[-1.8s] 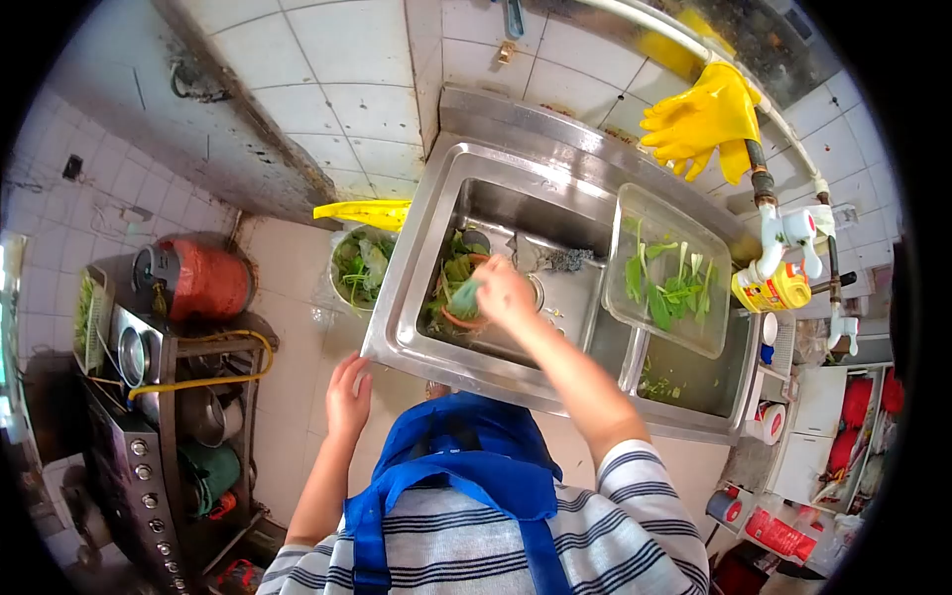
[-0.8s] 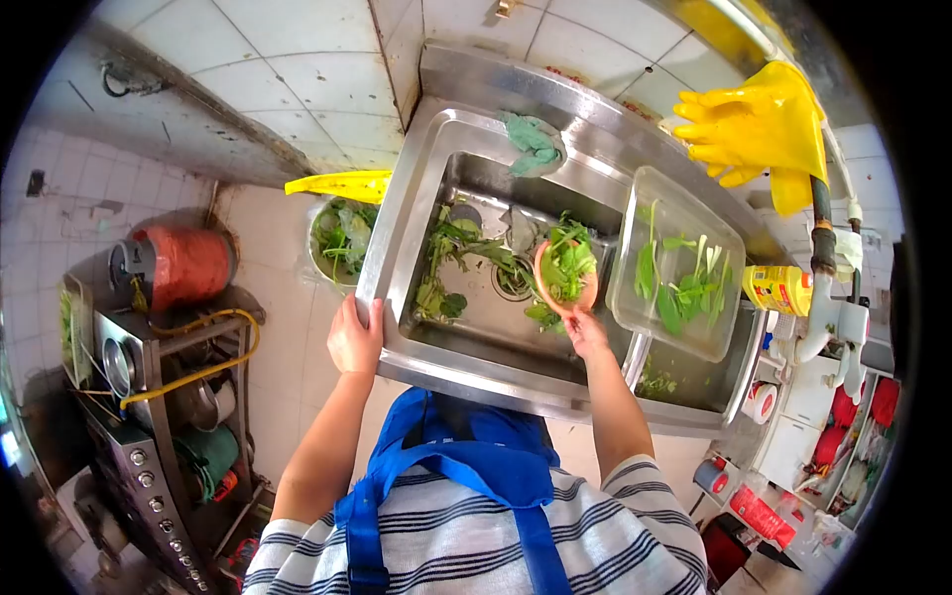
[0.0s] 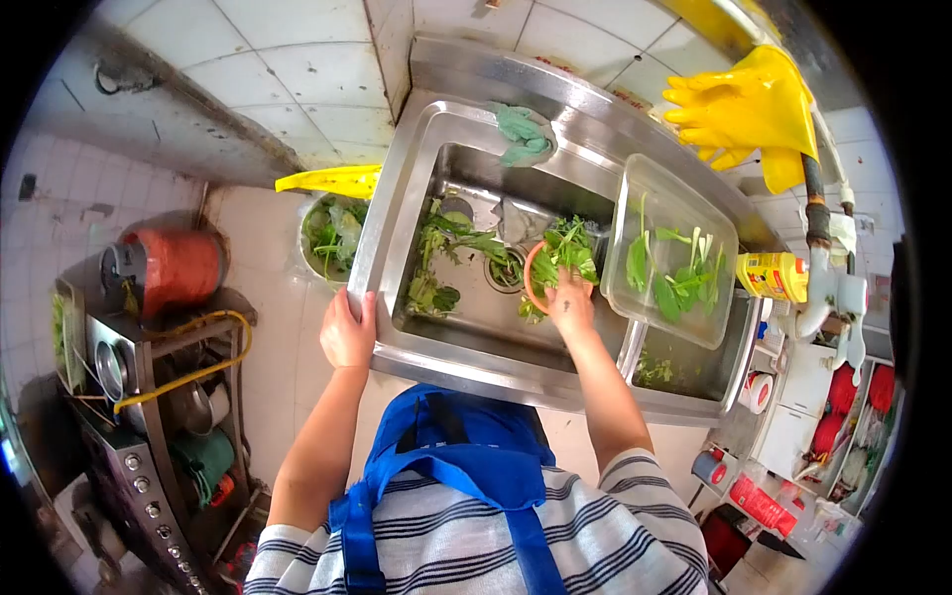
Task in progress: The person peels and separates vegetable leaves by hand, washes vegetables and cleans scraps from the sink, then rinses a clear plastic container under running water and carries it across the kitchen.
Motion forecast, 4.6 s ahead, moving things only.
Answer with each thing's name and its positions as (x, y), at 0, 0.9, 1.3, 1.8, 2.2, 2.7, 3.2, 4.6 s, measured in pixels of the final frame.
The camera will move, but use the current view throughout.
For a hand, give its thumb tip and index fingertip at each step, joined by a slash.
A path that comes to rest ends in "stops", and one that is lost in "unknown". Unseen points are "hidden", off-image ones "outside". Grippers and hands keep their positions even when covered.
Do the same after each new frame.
bunch of green vegetable scraps: (439, 257) (439, 257) (439, 257) (439, 257) (439, 257) (439, 257) (433, 265) (426, 310)
right hand: (553, 285)/(564, 264) (481, 280)/(496, 262) (498, 268)/(504, 258) (537, 328)/(548, 307) (494, 310)/(515, 287) (466, 210)/(474, 199) (471, 224)/(472, 209) (410, 320)/(414, 305)

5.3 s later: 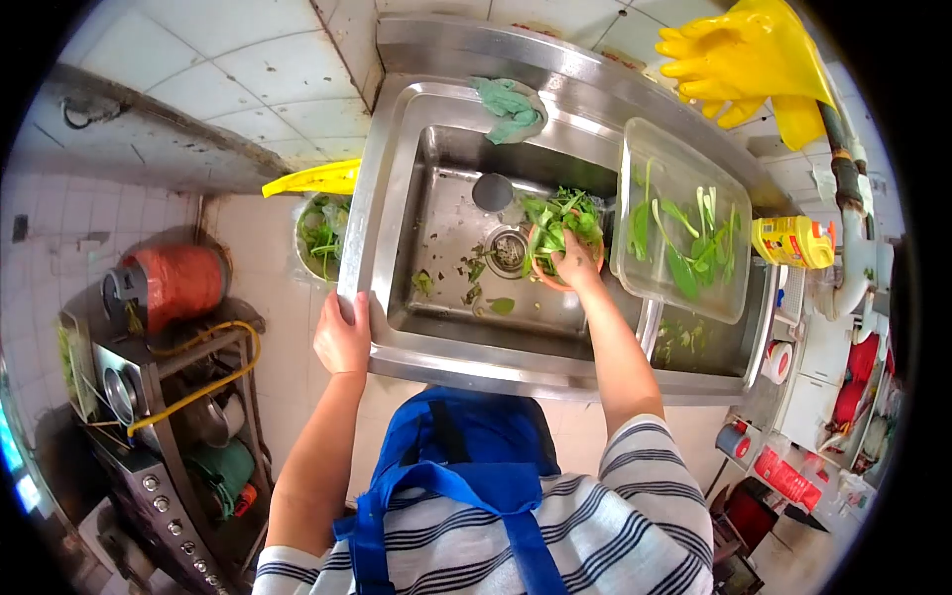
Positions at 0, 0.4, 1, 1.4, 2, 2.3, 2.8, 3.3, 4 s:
right hand: (549, 253)/(558, 228) (524, 309)/(527, 286) (484, 262)/(493, 250) (474, 293)/(471, 271) (476, 292)/(482, 272) (448, 319)/(463, 290) (414, 237)/(422, 215) (431, 319)/(429, 314) (536, 263)/(542, 245)

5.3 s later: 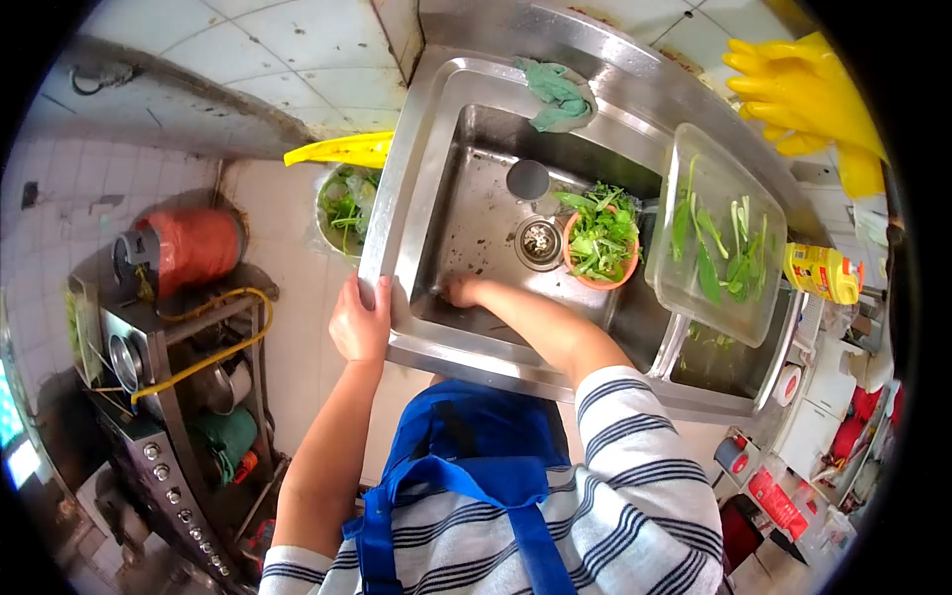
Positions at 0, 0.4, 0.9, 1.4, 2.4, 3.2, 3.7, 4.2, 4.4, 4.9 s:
orange plastic colander: (601, 250) (601, 250) (597, 247) (570, 244) (529, 203) (326, 199) (365, 214) (334, 206) (308, 215) (563, 281)
bunch of green vegetable scraps: (601, 234) (601, 234) (601, 234) (570, 236) (526, 195) (345, 189) (349, 206) stops
left hand: (384, 281)/(358, 276) (383, 282)/(359, 279) (384, 283)/(359, 278) (383, 282)/(358, 279) (381, 281)/(357, 278) (373, 304)/(344, 266) (367, 322)/(370, 295) (372, 318)/(375, 288) (385, 318)/(378, 284) (394, 297)/(355, 261)
right hand: (443, 296)/(443, 293) (515, 327)/(508, 321) (615, 271)/(628, 265) (598, 272)/(604, 265) (584, 227)/(591, 213) (341, 167)/(345, 153) (345, 185)/(349, 177) (331, 171)/(339, 166) (327, 175)/(338, 171) (597, 301)/(597, 302)

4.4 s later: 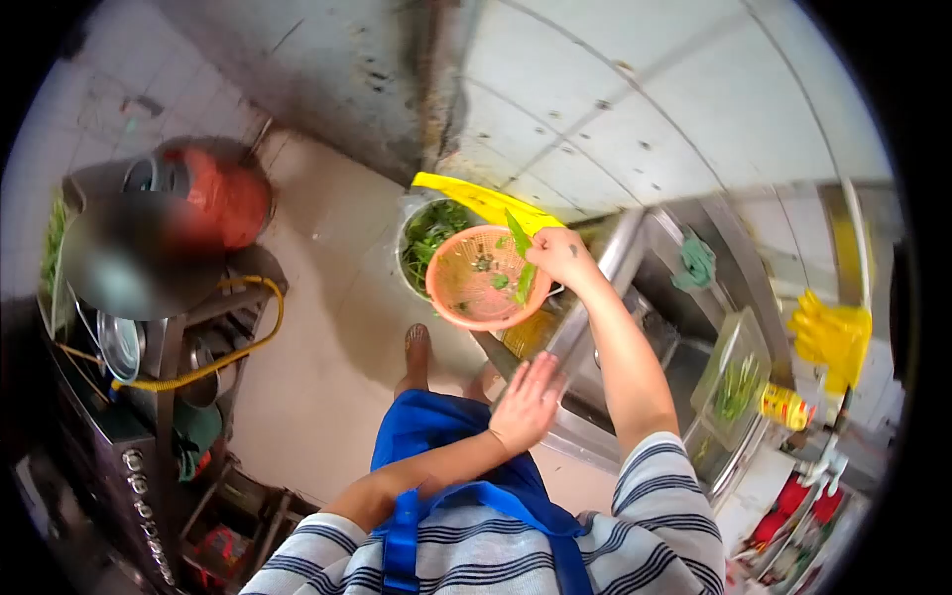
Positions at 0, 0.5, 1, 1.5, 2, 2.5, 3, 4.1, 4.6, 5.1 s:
orange plastic colander: (488, 277) (628, 386) (648, 398) (644, 392) (644, 392) (644, 392) (644, 392) (634, 393) (591, 373) (574, 351)
left hand: (554, 405)/(560, 376) (558, 387)/(551, 352) (563, 362)/(537, 345) (560, 359)/(536, 342) unknown
right hand: (534, 253)/(539, 252) (647, 405)/(644, 405) (660, 402)/(655, 402) (588, 332)/(585, 325) (607, 325)/(607, 317) (569, 361)/(567, 344) (566, 399)/(559, 397) (643, 402)/(643, 407) (610, 387)/(613, 386) (619, 357)/(620, 353)

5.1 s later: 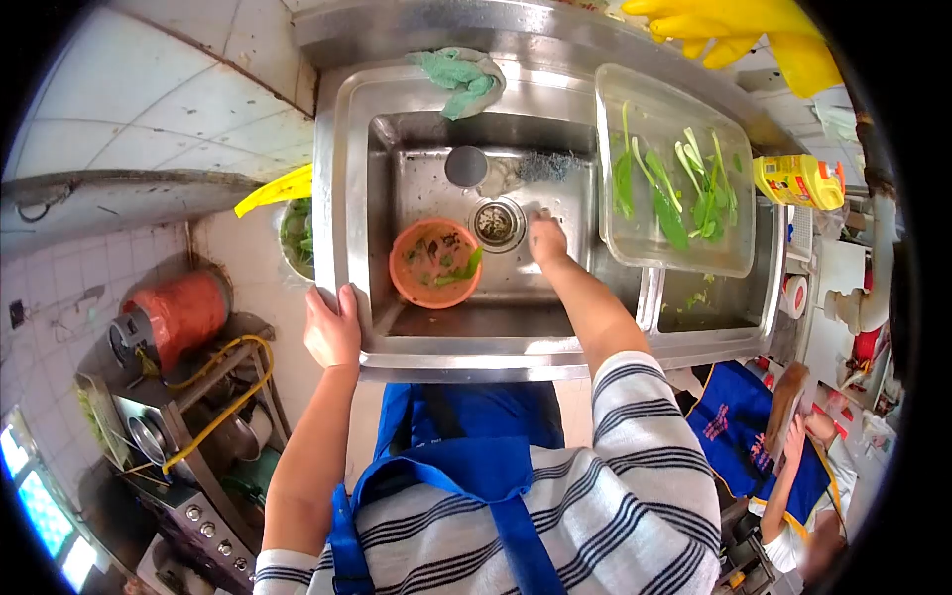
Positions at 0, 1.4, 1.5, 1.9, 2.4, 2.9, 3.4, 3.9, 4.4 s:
right hand: (533, 225)/(534, 219) (544, 293)/(556, 298) (551, 295)/(561, 304) (556, 305)/(562, 313) (564, 304)/(566, 303) (565, 300)/(569, 295) (563, 283)/(562, 277) (631, 194)/(634, 187) (634, 166)/(621, 178)

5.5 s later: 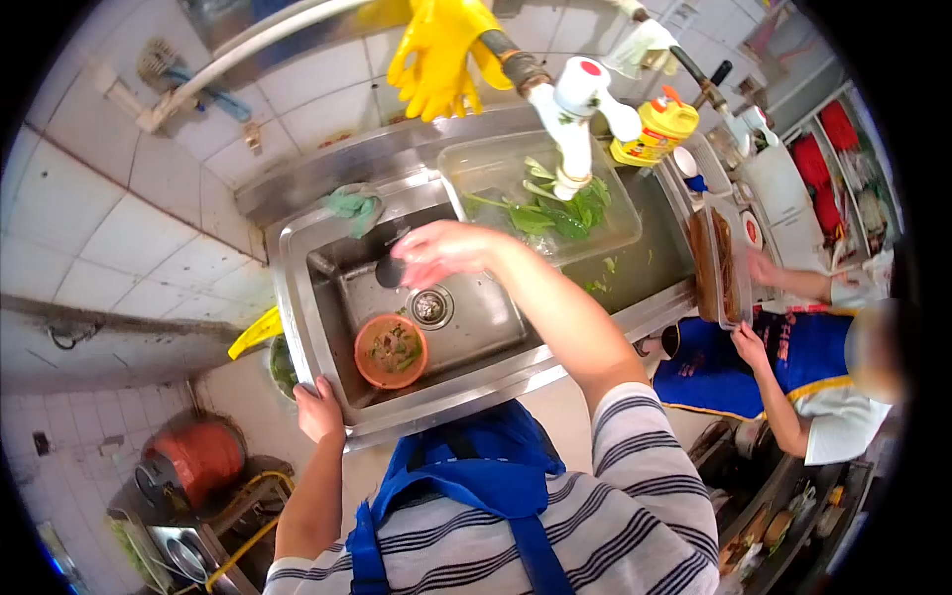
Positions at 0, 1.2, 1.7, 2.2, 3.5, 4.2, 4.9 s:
empty clear plastic container: hidden hidden hidden outside outside (682, 549) (461, 297)
left hand: (320, 379)/(307, 392) (322, 382)/(309, 394) (322, 379)/(295, 376) (305, 402)/(302, 402) (631, 463)/(627, 464) (651, 504)/(648, 498) (349, 372)/(356, 342)
right hand: (404, 253)/(397, 258) (418, 320)/(404, 298) (503, 388)/(503, 374) (535, 553)/(530, 557) outside (663, 582)/(664, 568) (622, 284)/(682, 192)

